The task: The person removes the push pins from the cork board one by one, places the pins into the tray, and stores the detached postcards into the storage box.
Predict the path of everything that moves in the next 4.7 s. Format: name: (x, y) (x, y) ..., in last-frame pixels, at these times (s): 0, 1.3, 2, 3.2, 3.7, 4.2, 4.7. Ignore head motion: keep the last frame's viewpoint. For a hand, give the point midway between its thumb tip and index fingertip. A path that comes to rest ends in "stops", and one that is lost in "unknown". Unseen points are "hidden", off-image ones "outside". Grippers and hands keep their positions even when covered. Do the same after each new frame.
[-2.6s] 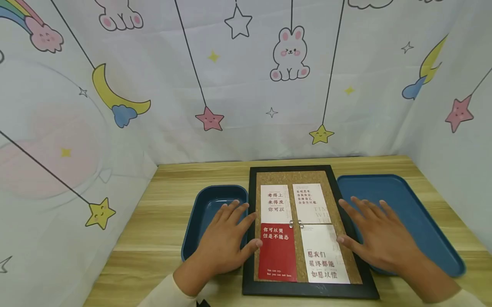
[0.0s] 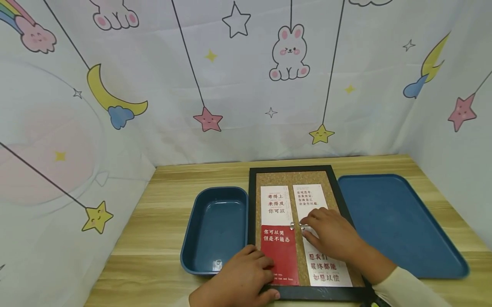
right hand: (296, 228) (289, 228) stops

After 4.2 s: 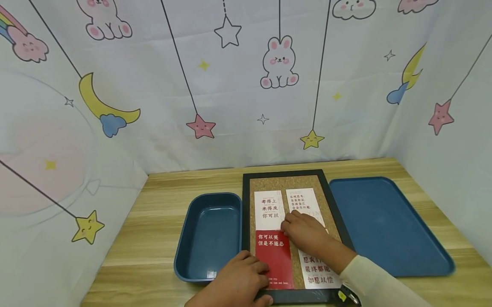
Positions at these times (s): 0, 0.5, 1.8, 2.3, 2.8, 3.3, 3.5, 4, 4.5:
right hand: (281, 231) (281, 230) (282, 230) (285, 229) (288, 228) (292, 228) (294, 228) (298, 228) (300, 227)

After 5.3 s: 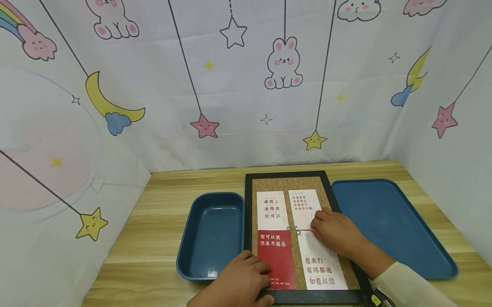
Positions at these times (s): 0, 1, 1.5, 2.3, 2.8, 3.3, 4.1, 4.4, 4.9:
right hand: (308, 228) (313, 226) (316, 227) (322, 225) (323, 225) (326, 227) (328, 227) stops

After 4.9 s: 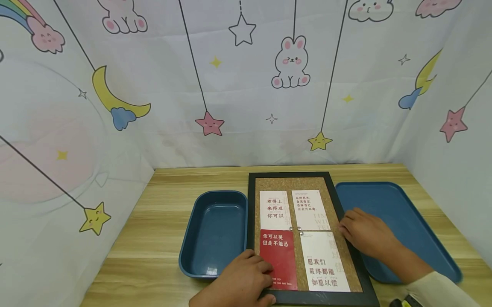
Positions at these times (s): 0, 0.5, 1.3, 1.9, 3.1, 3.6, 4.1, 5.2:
right hand: (334, 228) (336, 229) (339, 229) (343, 229) (345, 230) (346, 231) (345, 231) (337, 229)

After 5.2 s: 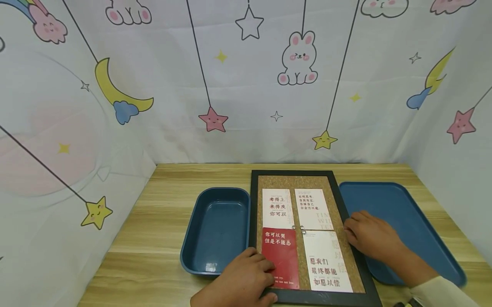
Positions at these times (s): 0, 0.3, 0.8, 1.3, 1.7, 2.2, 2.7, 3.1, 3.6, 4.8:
right hand: (340, 230) (337, 231) (332, 230) (327, 229) (324, 229) (320, 230) (317, 230) (313, 230) (309, 231) (300, 231)

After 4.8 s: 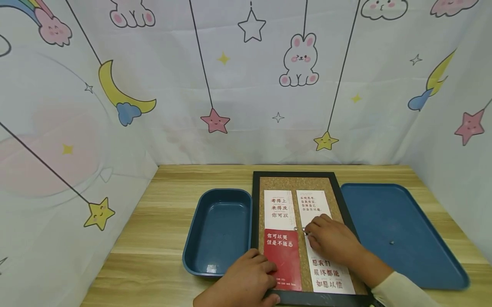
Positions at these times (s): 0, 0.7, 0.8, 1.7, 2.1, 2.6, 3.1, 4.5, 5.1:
right hand: (302, 232) (297, 234) (296, 234) (293, 234) (292, 233) (292, 233) (290, 233) (290, 246) (293, 242)

